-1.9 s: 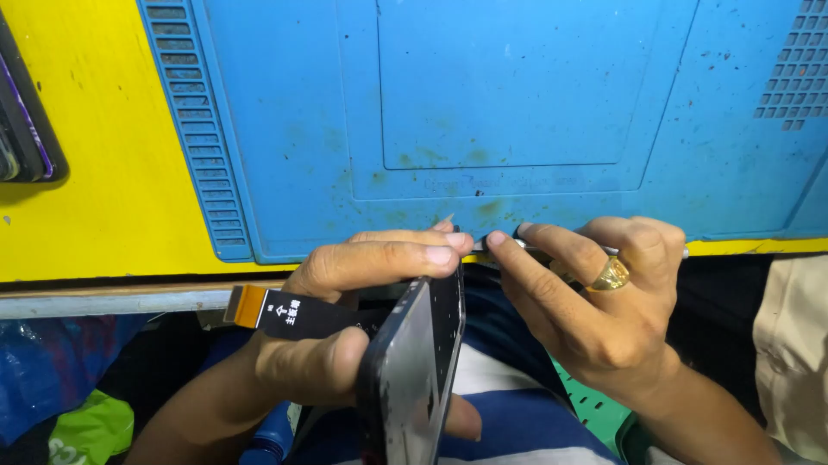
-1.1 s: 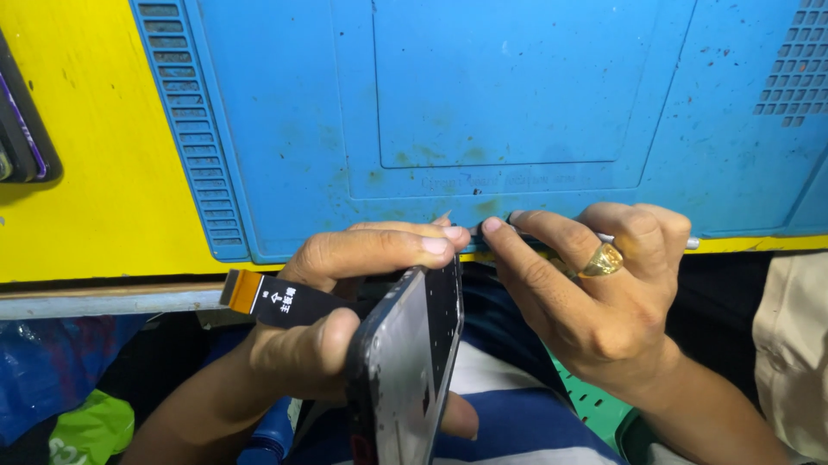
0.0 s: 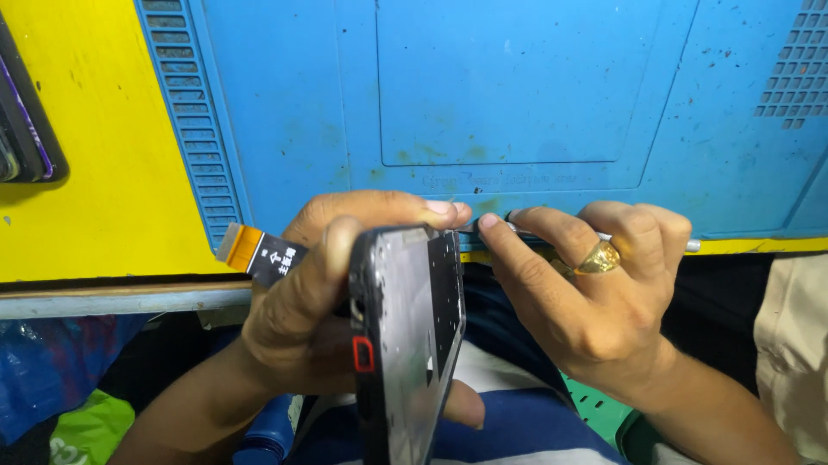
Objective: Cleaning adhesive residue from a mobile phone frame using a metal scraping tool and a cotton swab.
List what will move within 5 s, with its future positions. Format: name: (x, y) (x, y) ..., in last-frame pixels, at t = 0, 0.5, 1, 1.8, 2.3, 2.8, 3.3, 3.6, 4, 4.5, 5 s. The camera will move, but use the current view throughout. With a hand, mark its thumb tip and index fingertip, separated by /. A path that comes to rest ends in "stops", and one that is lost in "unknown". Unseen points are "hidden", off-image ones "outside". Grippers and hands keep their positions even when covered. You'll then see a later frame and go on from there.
black and silver phone frame: (408, 336) (379, 161) (385, 136) (397, 126) (397, 127) (399, 134) (391, 155) (407, 240) (458, 210) (375, 72) (289, 49)
metal craft knife: (580, 238) (586, 228) (590, 188) (610, 171) (613, 180) (662, 174) (634, 243) (604, 256) outside (770, 313) (770, 313)
white and blue toothbrush: hidden hidden hidden hidden outside outside outside outside outside outside (565, 284)
left hand: (474, 422)/(355, 218) (443, 311)/(299, 31) (440, 241)/(343, 13) (440, 243)/(343, 1) (445, 243)/(354, 3) (443, 266)/(365, 17) (432, 306)/(357, 38) (447, 398)/(351, 106) (470, 354)/(314, 120) (213, 122)/outside (136, 165)/outside
right hand: (493, 228)/(488, 220) (511, 218)/(488, 211) (494, 184)/(483, 176) (500, 152)/(484, 154) (497, 153)/(482, 159) (508, 130)/(478, 140) (519, 227)/(490, 213) (504, 245)/(496, 240) (667, 97)/(658, 69) outside (532, 284)/(534, 245)

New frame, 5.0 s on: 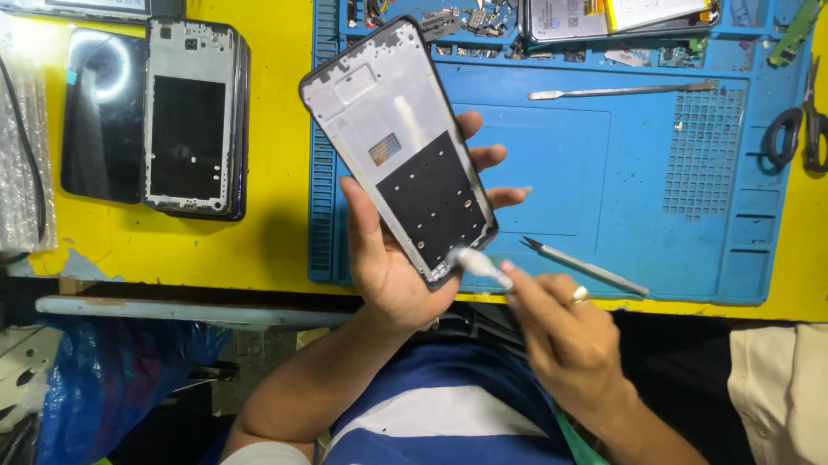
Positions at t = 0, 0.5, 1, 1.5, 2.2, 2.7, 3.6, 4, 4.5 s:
black and silver phone frame: (401, 152) (386, 174) (397, 188) (418, 187) (434, 198) (436, 202) (456, 299) (454, 306) (435, 313)
metal craft knife: (585, 266) (585, 266) (585, 266) (567, 242) (486, 218) (483, 217) (494, 221) (498, 220) (493, 209)
white and blue toothbrush: (530, 289) (552, 287) (580, 286) (621, 174) stops
left hand: (340, 187)/(433, 106) (323, 208)/(419, 128) (332, 187)/(422, 141) (384, 213)/(441, 167) (459, 312)/(429, 188) (460, 315)/(430, 185) (436, 327)/(451, 236) (450, 348)/(452, 242) (455, 344)/(468, 239)
right hand: (514, 298)/(511, 265) (538, 292)/(527, 265) (565, 287)/(568, 264) (562, 247)/(564, 225) (504, 261)/(482, 250) (488, 260)/(481, 251) (482, 275)/(477, 259) (479, 271)/(475, 257) (487, 260)/(476, 247)

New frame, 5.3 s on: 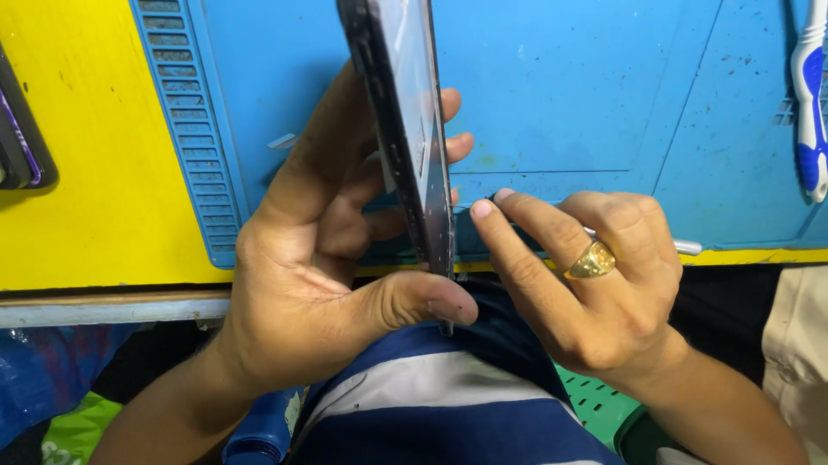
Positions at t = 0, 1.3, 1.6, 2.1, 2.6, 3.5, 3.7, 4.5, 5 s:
black and silver phone frame: (414, 129) (411, 135) (415, 158) (445, 300) (417, 259) (460, 320) (394, 156) (433, 149) (432, 155)
metal craft knife: (582, 230) (580, 255) (576, 252) (577, 265) (576, 263) (576, 263) (591, 250) (582, 238) (573, 238)
left hand: (465, 323)/(368, 67) (458, 347)/(377, 86) (463, 375)/(422, 143) (487, 398)/(457, 285) (479, 409)/(421, 251) (448, 333)/(473, 202) (441, 353)/(387, 131) (471, 326)/(411, 111) (470, 324)/(416, 109)
right hand: (503, 227)/(482, 203) (495, 255)/(479, 229) (496, 249)/(479, 226) (491, 266)/(481, 239) (493, 259)/(482, 237) (486, 274)/(481, 248) (515, 248)/(503, 222) (502, 226)/(494, 211) (505, 218)/(494, 209)

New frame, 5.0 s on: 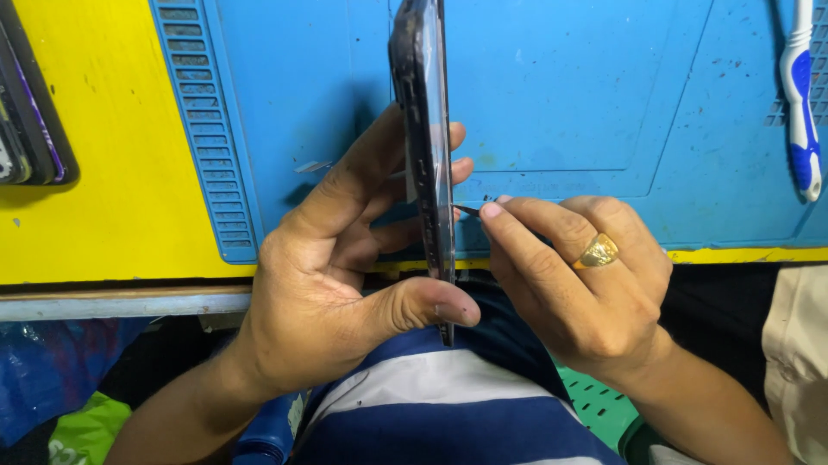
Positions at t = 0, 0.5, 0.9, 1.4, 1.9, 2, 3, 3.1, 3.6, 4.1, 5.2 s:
black and silver phone frame: (428, 155) (434, 159) (429, 155) (421, 158) (411, 161) (410, 159) (414, 141) (422, 145) (431, 147) (425, 151) (361, 99)
metal craft knife: (564, 235) (563, 230) (560, 242) (561, 238) (557, 266) (563, 265) (563, 232) (562, 250) (575, 214) (563, 257) outside
left hand: (463, 315)/(413, 112) (475, 320)/(418, 111) (468, 317)/(413, 112) (464, 326)/(409, 116) (458, 331)/(401, 121) (453, 339)/(400, 131) (445, 279)/(398, 90) (449, 291)/(417, 106) (459, 304)/(426, 114) (456, 309)/(426, 124) (207, 152)/(423, 1)
right hand: (500, 216)/(489, 207) (500, 210)/(490, 207) (492, 241)/(488, 219) (494, 225)/(486, 211) (489, 259)/(483, 239) (488, 261)/(483, 239) (490, 216)/(477, 201) (491, 253)/(481, 227) (501, 193)/(483, 179) (485, 250)/(481, 229) outside

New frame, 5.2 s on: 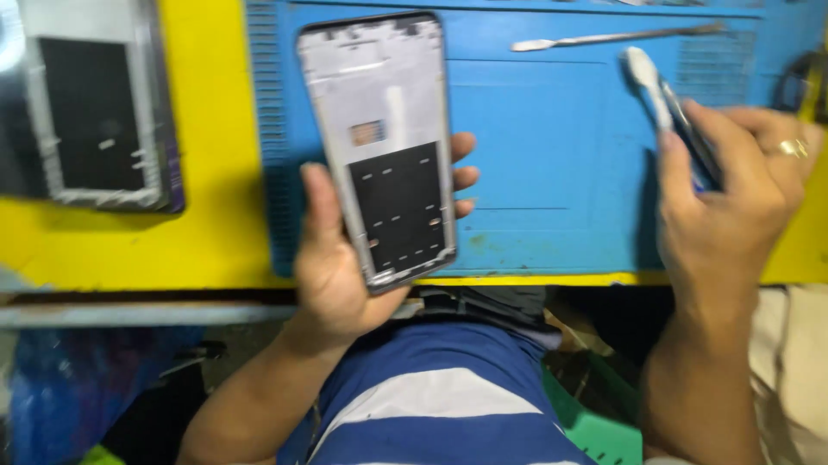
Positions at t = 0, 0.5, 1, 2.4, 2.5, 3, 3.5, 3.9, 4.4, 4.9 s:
black and silver phone frame: (379, 152) (376, 156) (349, 162) (423, 205) (430, 212) (448, 243) (452, 253) (428, 244) (434, 271) (434, 311)
metal craft knife: (692, 136) (678, 144) (665, 152) stops
white and blue toothbrush: (668, 136) (671, 143) (481, 291) (504, 327) (544, 271) (486, 323) (489, 305) (537, 276) (611, 250) (520, 294)
left hand: (302, 175)/(413, 106) (306, 184)/(418, 112) (282, 215)/(412, 129) (354, 183)/(457, 171) (372, 186)/(472, 189) (409, 208)/(493, 230) (393, 207)/(503, 247) (386, 219)/(473, 238) (383, 259)/(471, 264) (387, 359)/(417, 325)
right hand: (674, 128)/(690, 103) (676, 146)/(682, 130) (494, 304)/(457, 283) (526, 335)/(491, 318) (547, 285)/(525, 264) (503, 339)/(463, 320) (503, 322)/(462, 307) (557, 284)/(520, 274) (542, 272)/(535, 239) (471, 308)/(463, 308)

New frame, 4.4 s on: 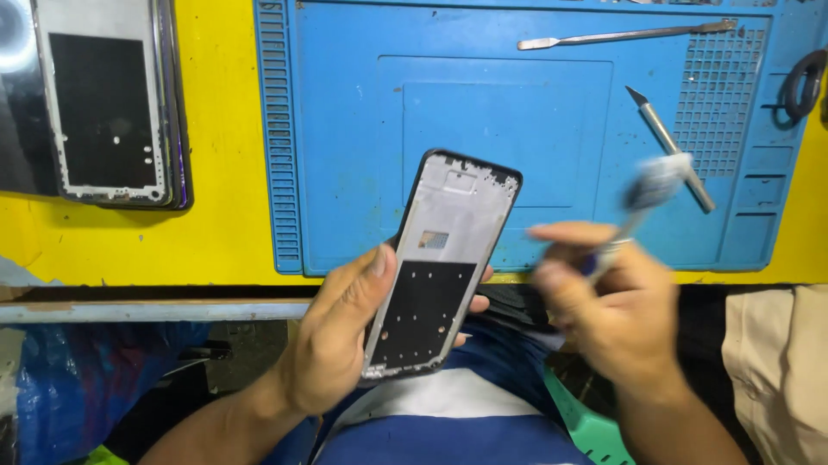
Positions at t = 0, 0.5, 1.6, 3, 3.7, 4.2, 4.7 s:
black and silver phone frame: (437, 265) (437, 305) (162, 301) (321, 291) (420, 241) (433, 234) (438, 235)
metal craft knife: (670, 147) (670, 147) (670, 147) (670, 147) (648, 141) (527, 193) (529, 191)
white and blue toothbrush: (615, 245) (523, 289) (529, 261) (588, 149) hidden hidden hidden
left hand: (386, 252)/(474, 259) (390, 349)/(420, 318) (99, 275)/(32, 225) (307, 251)/(296, 173) (430, 203)/(428, 140) (455, 210)/(437, 148) (458, 206)/(448, 156)
right hand: (545, 268)/(538, 235) (474, 303)/(466, 304) (549, 301)/(517, 250) (606, 191)/(587, 141) (640, 136)/(639, 108) (476, 188)/(470, 176) (486, 179)/(475, 174)

